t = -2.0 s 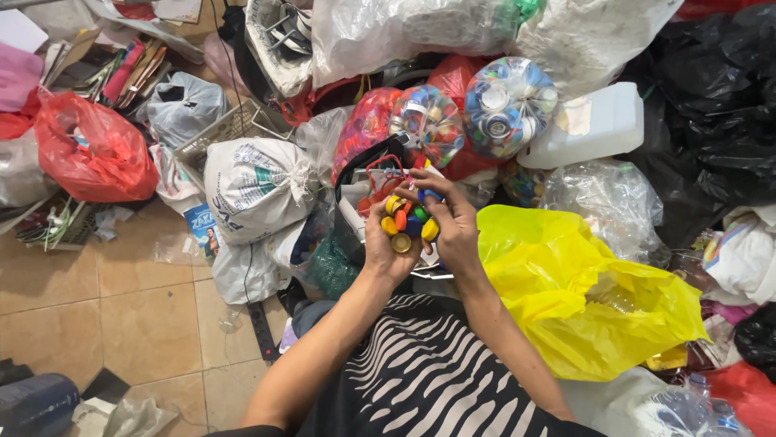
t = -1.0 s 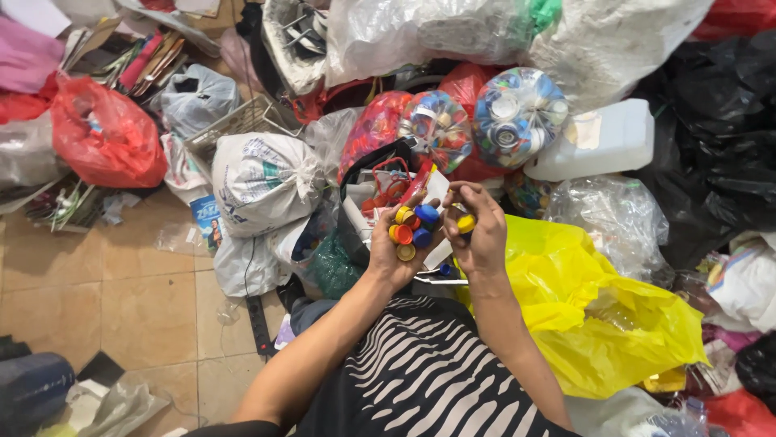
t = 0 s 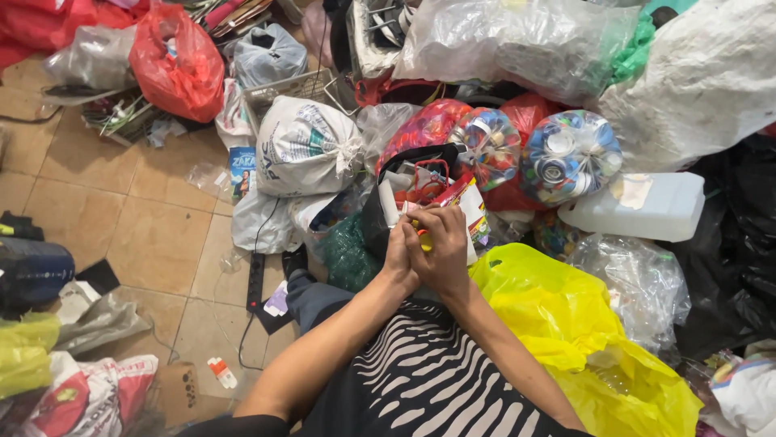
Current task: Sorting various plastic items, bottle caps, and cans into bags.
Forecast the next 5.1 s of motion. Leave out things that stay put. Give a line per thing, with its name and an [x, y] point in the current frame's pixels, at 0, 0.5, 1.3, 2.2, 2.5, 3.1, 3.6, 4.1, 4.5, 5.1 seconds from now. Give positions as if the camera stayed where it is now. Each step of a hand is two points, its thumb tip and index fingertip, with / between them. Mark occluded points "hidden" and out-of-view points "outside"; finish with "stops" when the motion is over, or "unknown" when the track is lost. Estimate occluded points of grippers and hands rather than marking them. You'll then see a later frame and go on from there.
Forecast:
handful of colorful bottle caps: [420, 235] [402, 236] [333, 151] [340, 153] [333, 183] [347, 194] [407, 177] [446, 214] [440, 224] [447, 243]
pale blue bottle cap: hidden hidden [415, 199] [455, 214] [470, 186] hidden hidden hidden hidden hidden
left hand: [407, 210]/[426, 211] [392, 211]/[414, 207] [319, 126]/[340, 126] [332, 128]/[350, 132] [321, 160]/[339, 161] [329, 174]/[347, 172] [395, 154]/[414, 158] [445, 186]/[462, 196] [439, 199]/[458, 208] [448, 217]/[465, 227]
right hand: [407, 225]/[414, 212] [402, 226]/[405, 218] [422, 201]/[424, 189] [457, 216]/[463, 212] [469, 186]/[476, 186] [477, 165]/[480, 161] [472, 190]/[470, 184] [474, 202]/[483, 193] [459, 224]/[468, 206] [470, 241]/[482, 223]

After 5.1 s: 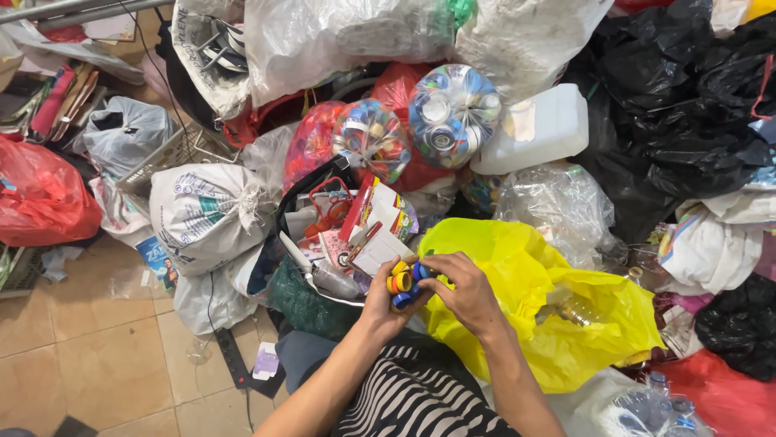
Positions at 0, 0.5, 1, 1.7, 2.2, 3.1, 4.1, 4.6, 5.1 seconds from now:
handful of colorful bottle caps: [407, 283] [400, 288] [401, 282] [340, 258] [308, 261] [312, 258] [363, 257] [369, 266] [339, 255]
light blue bottle cap: hidden [417, 277] [442, 268] [420, 164] hidden hidden hidden hidden hidden
dark blue bottle cap: hidden hidden [414, 274] [350, 245] [316, 247] [320, 246] [378, 240] [392, 235] [414, 175]
green bottle cap: hidden hidden hidden hidden hidden hidden hidden [383, 255] [349, 241]
left hand: [395, 258]/[416, 258] [386, 263]/[407, 261] [386, 259]/[408, 257] [320, 241]/[342, 234] [285, 245]/[306, 236] [289, 246]/[310, 237] [348, 235]/[373, 228] [354, 243]/[380, 242] [321, 235]/[344, 231]
right hand: [423, 285]/[425, 261] [422, 281]/[422, 268] [448, 266]/[453, 260] [422, 161]/[428, 157] [404, 138]/[410, 135] [403, 143]/[403, 146] [378, 253]/[377, 220] [399, 241]/[400, 232] [422, 171]/[420, 173]

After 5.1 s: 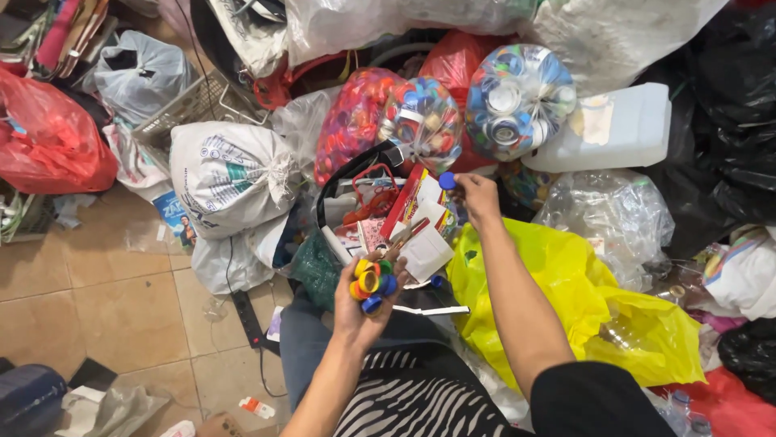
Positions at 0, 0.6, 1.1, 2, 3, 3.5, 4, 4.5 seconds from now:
handful of colorful bottle caps: [372, 283] [355, 285] [352, 285] [434, 272] [372, 288] [344, 285] [355, 283] [423, 303]
dark blue bottle cap: [447, 181] [435, 142] hidden hidden hidden hidden hidden hidden
green bottle cap: [384, 267] [365, 267] [361, 266] hidden [438, 159] hidden hidden hidden
left hand: [354, 259]/[379, 256] [332, 262]/[355, 256] [327, 264]/[350, 256] [422, 243]/[453, 241] [357, 263]/[380, 256] [325, 260]/[349, 253] [341, 256]/[366, 249] [420, 274]/[439, 276]
right hand: [457, 178]/[453, 179] [431, 146]/[434, 143] [431, 168]/[430, 157] [452, 258]/[444, 246] [436, 161]/[441, 153] [432, 152]/[428, 144] [413, 230]/[409, 217] [442, 300]/[434, 285]

